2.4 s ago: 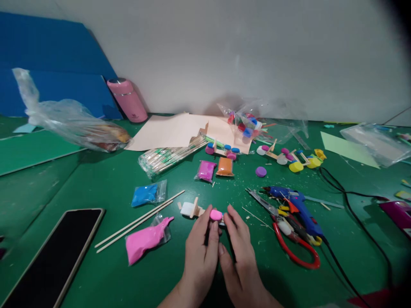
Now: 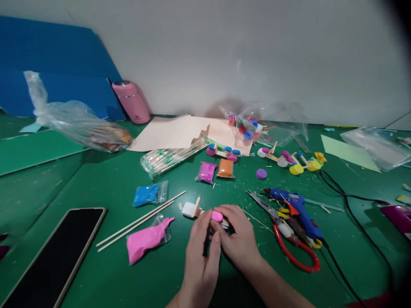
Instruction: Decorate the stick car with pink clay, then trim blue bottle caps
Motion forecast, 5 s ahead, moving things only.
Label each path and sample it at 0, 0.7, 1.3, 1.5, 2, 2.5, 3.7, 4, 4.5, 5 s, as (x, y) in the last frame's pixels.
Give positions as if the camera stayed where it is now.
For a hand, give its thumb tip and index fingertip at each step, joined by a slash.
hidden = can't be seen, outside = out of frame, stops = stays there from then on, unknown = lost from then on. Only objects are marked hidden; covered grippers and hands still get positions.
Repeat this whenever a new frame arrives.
left hand: (216, 235)/(213, 214) (213, 228)/(216, 214) (214, 229)/(217, 214) (214, 230)/(216, 213) (216, 231)/(215, 214) (219, 227)/(214, 211) stops
right hand: (215, 221)/(212, 213) (216, 222)/(213, 211) (216, 221)/(214, 209) (216, 219)/(212, 211) (235, 222)/(225, 215) (233, 229)/(225, 220) (219, 210)/(220, 221) (218, 213)/(218, 222) (220, 211)/(219, 221) (222, 211)/(218, 215)

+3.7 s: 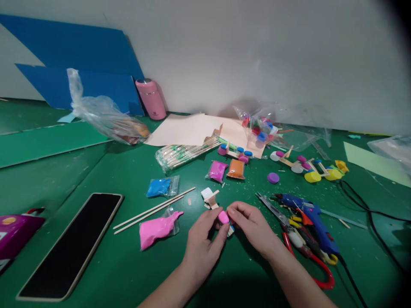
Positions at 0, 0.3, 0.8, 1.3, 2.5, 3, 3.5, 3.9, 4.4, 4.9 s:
left hand: (226, 226)/(227, 212) (226, 225)/(227, 212) (227, 225)/(227, 211) (227, 227)/(222, 207) (231, 255)/(220, 218) (218, 237)/(217, 209) (221, 229)/(221, 212) (226, 230)/(223, 207) (226, 237)/(224, 211) (225, 238)/(223, 214)
right hand: (228, 209)/(228, 220) (227, 211)/(227, 221) (229, 209)/(227, 219) (231, 210)/(226, 214) (236, 224)/(225, 211) (237, 228)/(232, 210) (236, 226)/(232, 203) (232, 221)/(229, 203) (230, 221)/(226, 208) (236, 226)/(229, 214)

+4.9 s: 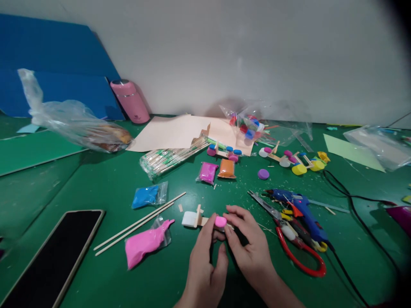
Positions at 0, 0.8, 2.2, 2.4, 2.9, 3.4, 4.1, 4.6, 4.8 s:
left hand: (220, 243)/(217, 218) (220, 243)/(216, 219) (220, 254)/(217, 225) (221, 255)/(216, 224) (222, 243)/(215, 220) (227, 236)/(224, 222) (225, 238)/(224, 223) (217, 241)/(219, 221) (216, 246)/(216, 226)
right hand: (230, 229)/(222, 218) (229, 233)/(223, 217) (226, 234)/(221, 218) (226, 234)/(221, 217) (233, 238)/(228, 218) (229, 222)/(216, 221) (233, 218)/(223, 214) (228, 235)/(226, 211) (230, 231)/(228, 209)

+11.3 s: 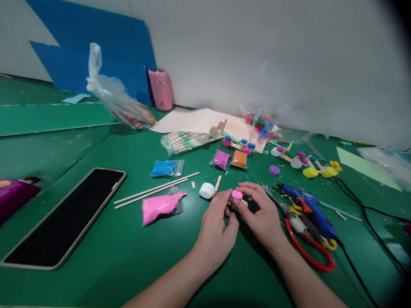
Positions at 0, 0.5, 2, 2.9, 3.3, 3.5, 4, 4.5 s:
bag of light pink clay: (161, 206) (161, 206) (161, 206) (161, 206) (161, 206) (162, 205) (175, 229) (223, 258)
left hand: (231, 213)/(239, 194) (231, 211)/(237, 192) (234, 212)/(236, 192) (199, 249)/(203, 231) (151, 212)/(150, 205) (162, 207)/(164, 199) (180, 237)/(183, 216) (224, 268)/(235, 244)
right hand: (237, 200)/(235, 191) (236, 199)/(234, 190) (237, 199)/(235, 190) (267, 208)/(268, 190) (277, 222)/(269, 211) (275, 223)/(267, 211) (259, 232)/(255, 218) (248, 256)/(246, 240)

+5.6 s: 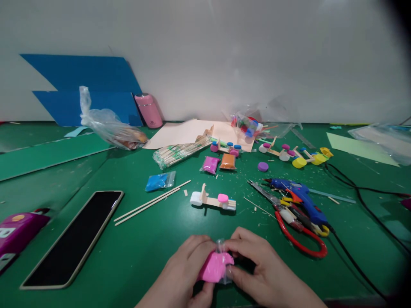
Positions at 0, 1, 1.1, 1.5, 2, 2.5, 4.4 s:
bag of light pink clay: (215, 265) (215, 271) (215, 274) (209, 264) (165, 225) (159, 228) (159, 228)
small lump of pink clay: hidden hidden hidden (238, 269) (234, 223) hidden hidden
left hand: (205, 276)/(228, 252) (216, 281)/(225, 266) (216, 281)/(224, 267) (208, 268)/(219, 262) (166, 234)/(168, 213) (222, 222)/(224, 211) (202, 236)/(242, 229)
right hand: (229, 272)/(218, 262) (216, 284)/(218, 277) (216, 285)/(220, 280) (244, 273)/(244, 269) (230, 224)/(231, 223) (222, 246)/(214, 224) (201, 254)/(214, 203)

